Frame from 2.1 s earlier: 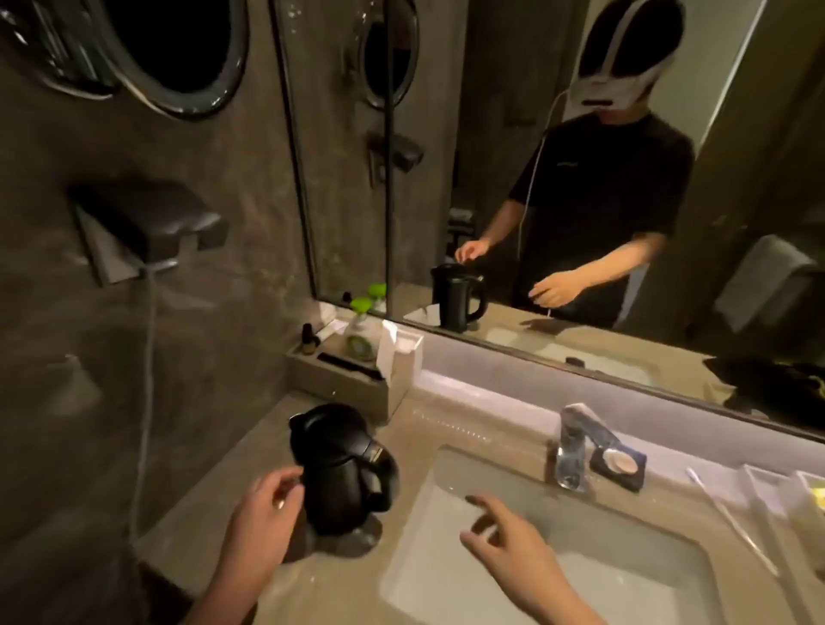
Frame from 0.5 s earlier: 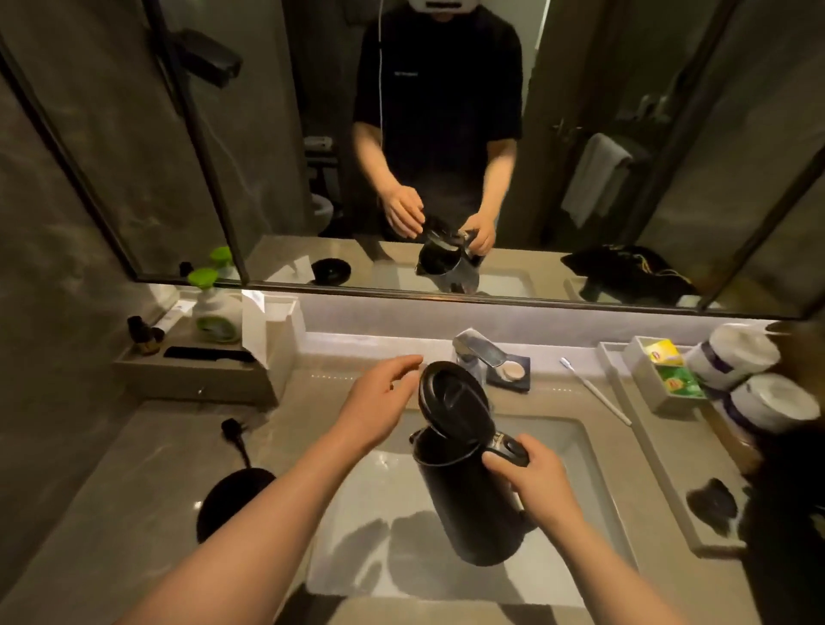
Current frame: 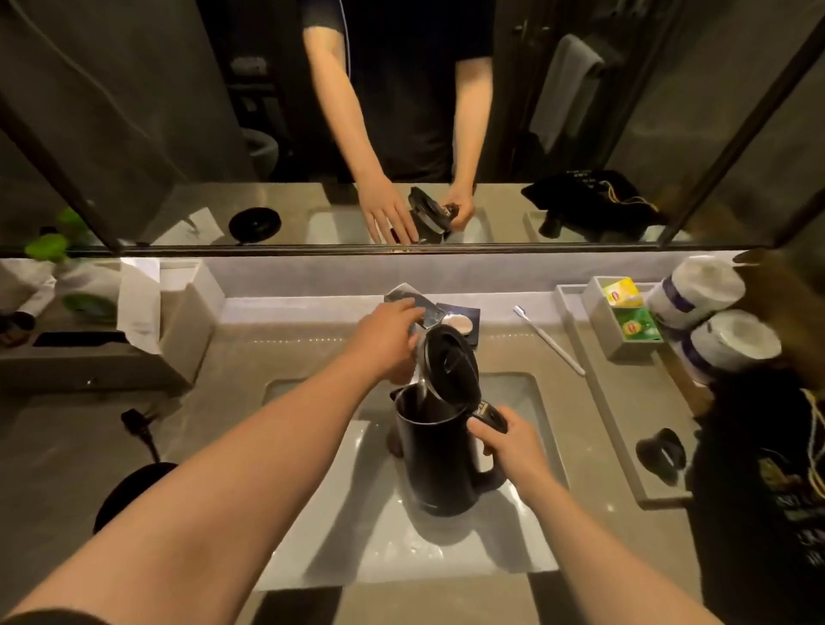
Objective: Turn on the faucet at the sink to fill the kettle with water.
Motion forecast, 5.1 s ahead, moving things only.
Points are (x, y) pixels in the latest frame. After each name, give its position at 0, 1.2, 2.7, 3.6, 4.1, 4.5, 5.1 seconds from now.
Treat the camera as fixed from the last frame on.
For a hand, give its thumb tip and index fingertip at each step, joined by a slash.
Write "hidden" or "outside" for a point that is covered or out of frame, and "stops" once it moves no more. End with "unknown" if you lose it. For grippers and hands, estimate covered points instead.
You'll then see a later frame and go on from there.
black electric kettle with hinged lid: (438, 448) (421, 432) stops
left hand: (416, 334)/(423, 310) (403, 321)/(416, 304) (404, 333)/(418, 305) (403, 332)/(417, 306) (404, 334)/(418, 305) (396, 331)/(416, 303) (397, 330)/(416, 304)
right hand: (467, 422)/(473, 419) (449, 408)/(454, 406) (445, 408)/(452, 410) (446, 413)/(454, 417) (444, 415)/(453, 419) stops

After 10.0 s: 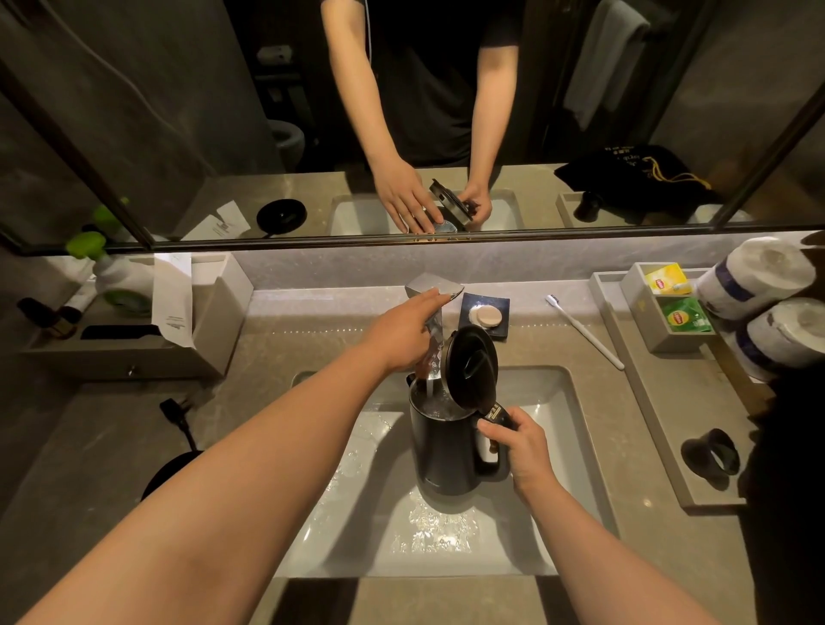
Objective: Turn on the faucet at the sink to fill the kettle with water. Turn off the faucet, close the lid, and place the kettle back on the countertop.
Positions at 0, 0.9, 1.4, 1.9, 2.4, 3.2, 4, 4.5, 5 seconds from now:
black electric kettle with hinged lid: (449, 437) (448, 435) (447, 434) (448, 433) (449, 437) (495, 448) (366, 441) (106, 486) (94, 499)
left hand: (422, 330)/(448, 290) (420, 331)/(447, 290) (421, 330)/(448, 290) (422, 332)/(449, 291) (436, 319)/(452, 296) (454, 389)/(463, 357) (300, 401)/(317, 388) (20, 480)/(16, 458) (13, 498)/(8, 470)
right hand: (478, 425)/(489, 428) (477, 423)/(485, 427) (478, 421)/(488, 425) (479, 420)/(489, 423) (481, 426)/(492, 429) (546, 448)/(552, 439) (419, 436)/(426, 412) (178, 448)/(179, 435) (147, 463)/(143, 449)

